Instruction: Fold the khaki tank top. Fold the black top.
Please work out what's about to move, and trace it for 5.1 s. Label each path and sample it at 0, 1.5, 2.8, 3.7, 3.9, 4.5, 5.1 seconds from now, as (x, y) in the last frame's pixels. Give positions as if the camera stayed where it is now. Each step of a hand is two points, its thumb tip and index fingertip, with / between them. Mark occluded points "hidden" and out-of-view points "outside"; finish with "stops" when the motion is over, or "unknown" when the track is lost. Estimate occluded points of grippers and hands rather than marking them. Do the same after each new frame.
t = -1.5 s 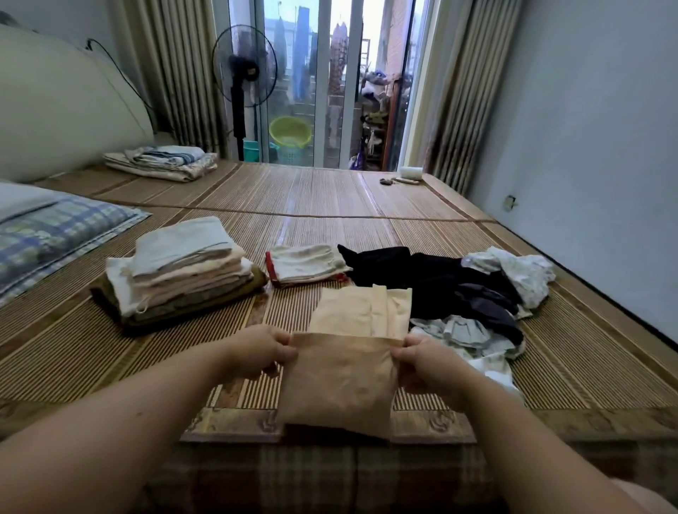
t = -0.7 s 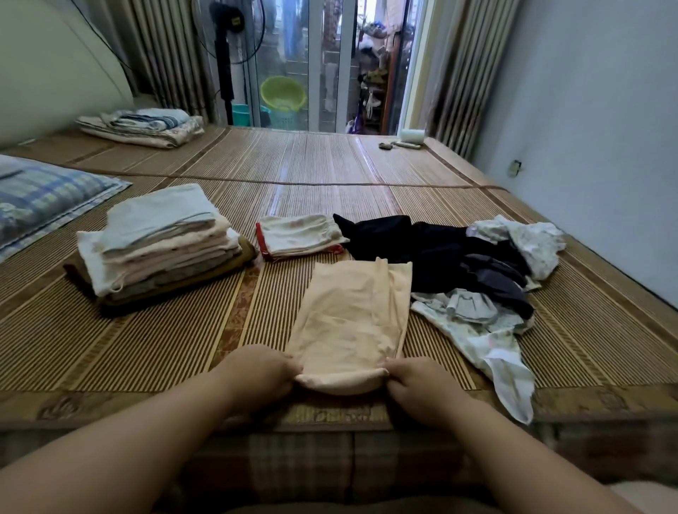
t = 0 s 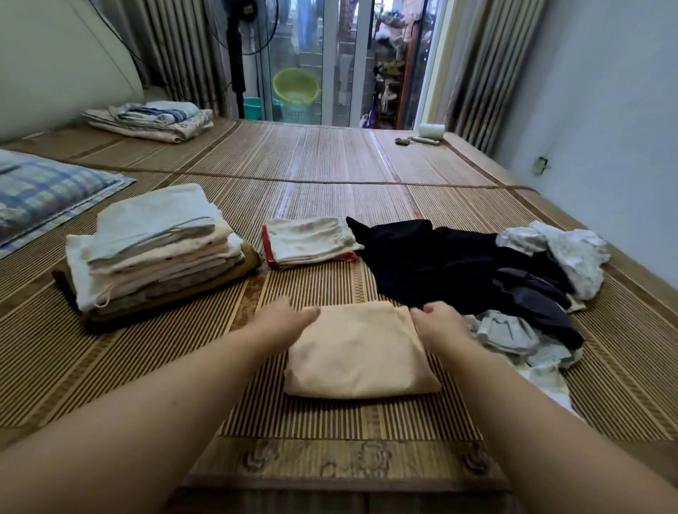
khaki tank top: (360, 352) (312, 230) (283, 234) stops
black top: (429, 263) (429, 263) (429, 263) (450, 274) (420, 269) (384, 197) (374, 272)
left hand: (319, 305)/(291, 303) (312, 228)/(290, 209) (503, 362)/(497, 313) (475, 303)/(513, 308) (431, 231)/(470, 235) outside outside
right hand: (409, 307)/(415, 320) (317, 219)/(319, 203) (517, 342)/(532, 308) (494, 309)/(472, 284) (515, 278)/(508, 266) outside (396, 64)/(373, 39)

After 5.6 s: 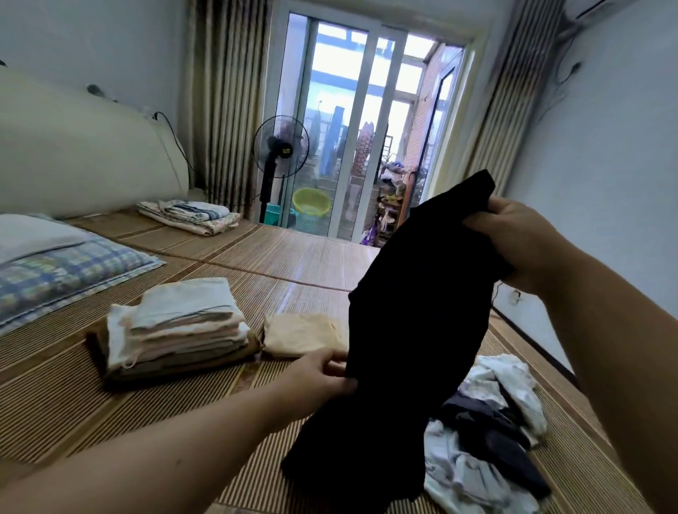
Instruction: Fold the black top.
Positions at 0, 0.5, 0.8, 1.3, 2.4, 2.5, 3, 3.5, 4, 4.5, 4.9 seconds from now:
black top: (408, 344) (386, 393) (351, 420) (367, 368) (333, 318) (328, 296) (355, 329) (340, 422) (329, 439) (334, 464) (331, 473)
left hand: (354, 386)/(359, 366) (365, 323)/(383, 299) (349, 331)/(387, 308) (330, 267)/(351, 225) (270, 160)/(250, 180) (271, 125)/(248, 147) (287, 119)/(277, 133) (301, 324)/(293, 331) (297, 370)/(288, 371) (221, 415)/(219, 411) (191, 362)/(170, 366)
right hand: (452, 213)/(442, 211) (446, 304)/(436, 288) (386, 339)/(382, 321) (415, 325)/(410, 325) (497, 213)/(481, 222) (509, 181)/(501, 194) (519, 146)/(522, 165) (407, 335)/(413, 340) (379, 375)/(385, 378) (440, 412)/(451, 404) (479, 390)/(485, 393)

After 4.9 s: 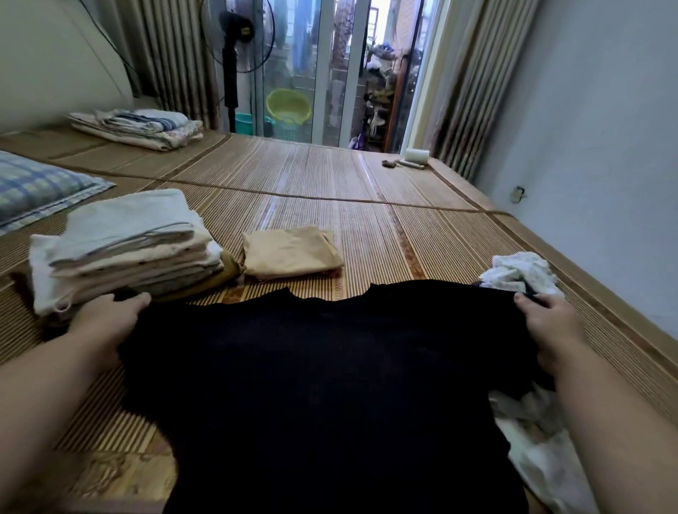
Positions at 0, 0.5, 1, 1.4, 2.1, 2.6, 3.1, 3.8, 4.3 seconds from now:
black top: (339, 397) (339, 399) (340, 405) (336, 397) (329, 348) (316, 309) (310, 353) (311, 377) (321, 358)
black dotted pants: (499, 328) (499, 328) (499, 328) (499, 328) (499, 328) (499, 328) (499, 328) (499, 328) (482, 292)
pale gray-white garment: (540, 445) (540, 445) (540, 445) (540, 445) (540, 445) (540, 445) (540, 445) (540, 445) (524, 352)
white patterned garment: (521, 273) (521, 273) (521, 273) (521, 273) (521, 273) (521, 273) (521, 273) (521, 273) (507, 256)
left hand: (150, 296)/(127, 303) (179, 325)/(154, 325) (298, 311)/(296, 307) (261, 323)/(227, 325) (246, 218)/(249, 208) (250, 195)/(251, 183) (217, 272)/(223, 262) (224, 371)/(239, 357) (292, 384)/(309, 349)
right hand: (512, 295)/(517, 297) (503, 308)/(504, 302) (387, 295)/(391, 283) (407, 315)/(424, 308) (407, 218)/(402, 216) (390, 206)/(388, 198) (428, 291)/(422, 282) (391, 372)/(426, 345) (429, 313)/(442, 302)

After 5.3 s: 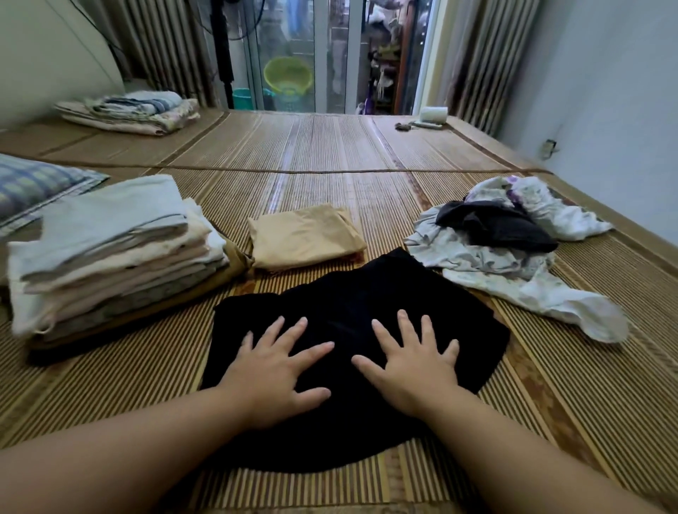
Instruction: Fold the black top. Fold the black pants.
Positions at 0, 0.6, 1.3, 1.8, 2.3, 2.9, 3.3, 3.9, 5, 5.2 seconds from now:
black top: (344, 360) (363, 353) (379, 350) (410, 383) (403, 380) (386, 385) (378, 374) (317, 199) (287, 223) (287, 223)
left hand: (334, 391)/(335, 334) (398, 398)/(370, 354) (270, 416)/(296, 400) (312, 389)/(322, 392) (301, 290)/(313, 300) (314, 332)/(308, 337) (314, 358)/(339, 311) (257, 192)/(260, 149) (477, 294)/(478, 250) (508, 276)/(514, 242)
right hand: (356, 354)/(374, 315) (390, 345)/(387, 307) (407, 428)/(401, 417) (509, 410)/(508, 405) (457, 274)/(454, 284) (438, 326)/(445, 329) (445, 330)/(422, 314) (360, 153)/(353, 140) (503, 286)/(534, 255) (510, 287)/(534, 264)

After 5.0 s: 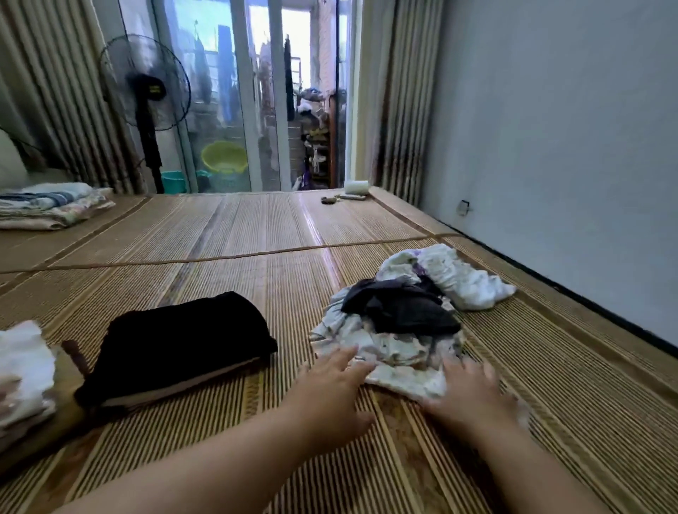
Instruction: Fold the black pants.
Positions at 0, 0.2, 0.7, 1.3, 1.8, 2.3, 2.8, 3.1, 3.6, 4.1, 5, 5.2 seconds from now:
black dotted pants: (400, 306) (400, 306) (423, 301) (429, 276) (514, 251) outside outside outside outside outside hidden outside
left hand: (377, 408)/(376, 349) (413, 375)/(415, 331) (420, 328)/(421, 316) (418, 340)/(426, 312) (468, 376)/(372, 224) (16, 459)/(70, 490) outside unknown
right hand: (409, 388)/(440, 342) (416, 389)/(443, 350) (431, 345)/(475, 303) (442, 265)/(436, 275) outside (431, 27)/(420, 24) outside outside/(54, 460) unknown

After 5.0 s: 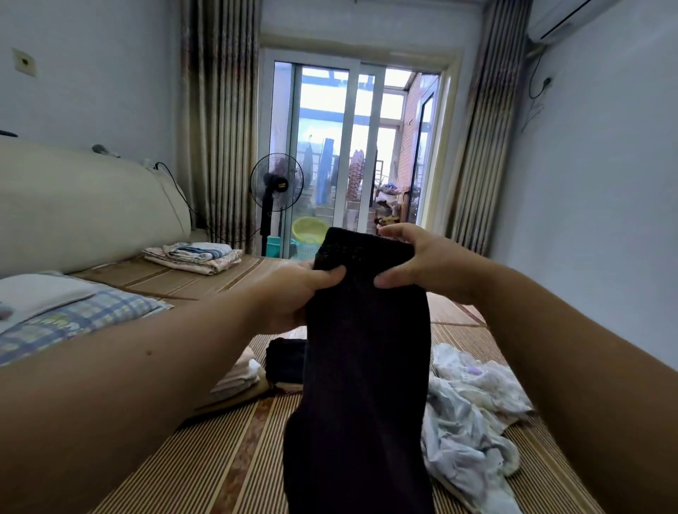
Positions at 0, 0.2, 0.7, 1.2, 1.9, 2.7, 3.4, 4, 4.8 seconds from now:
black dotted pants: (362, 376) (349, 395) (356, 288) (337, 467) (323, 495) (327, 494) (318, 500) (345, 343) (324, 465)
left hand: (347, 273)/(354, 276) (345, 286)/(340, 294) (358, 225)/(350, 238) (312, 475)/(301, 485) (303, 510)/(316, 466) (294, 461)/(289, 468) (303, 443)/(300, 448) (315, 324)/(319, 315) (303, 442)/(268, 453)
right hand: (373, 280)/(370, 242) (387, 294)/(384, 268) (393, 229)/(403, 217) (376, 475)/(370, 469) (362, 499)/(353, 481) (377, 462)/(369, 454) (349, 447)/(342, 453) (378, 334)/(376, 327) (359, 449)/(384, 466)

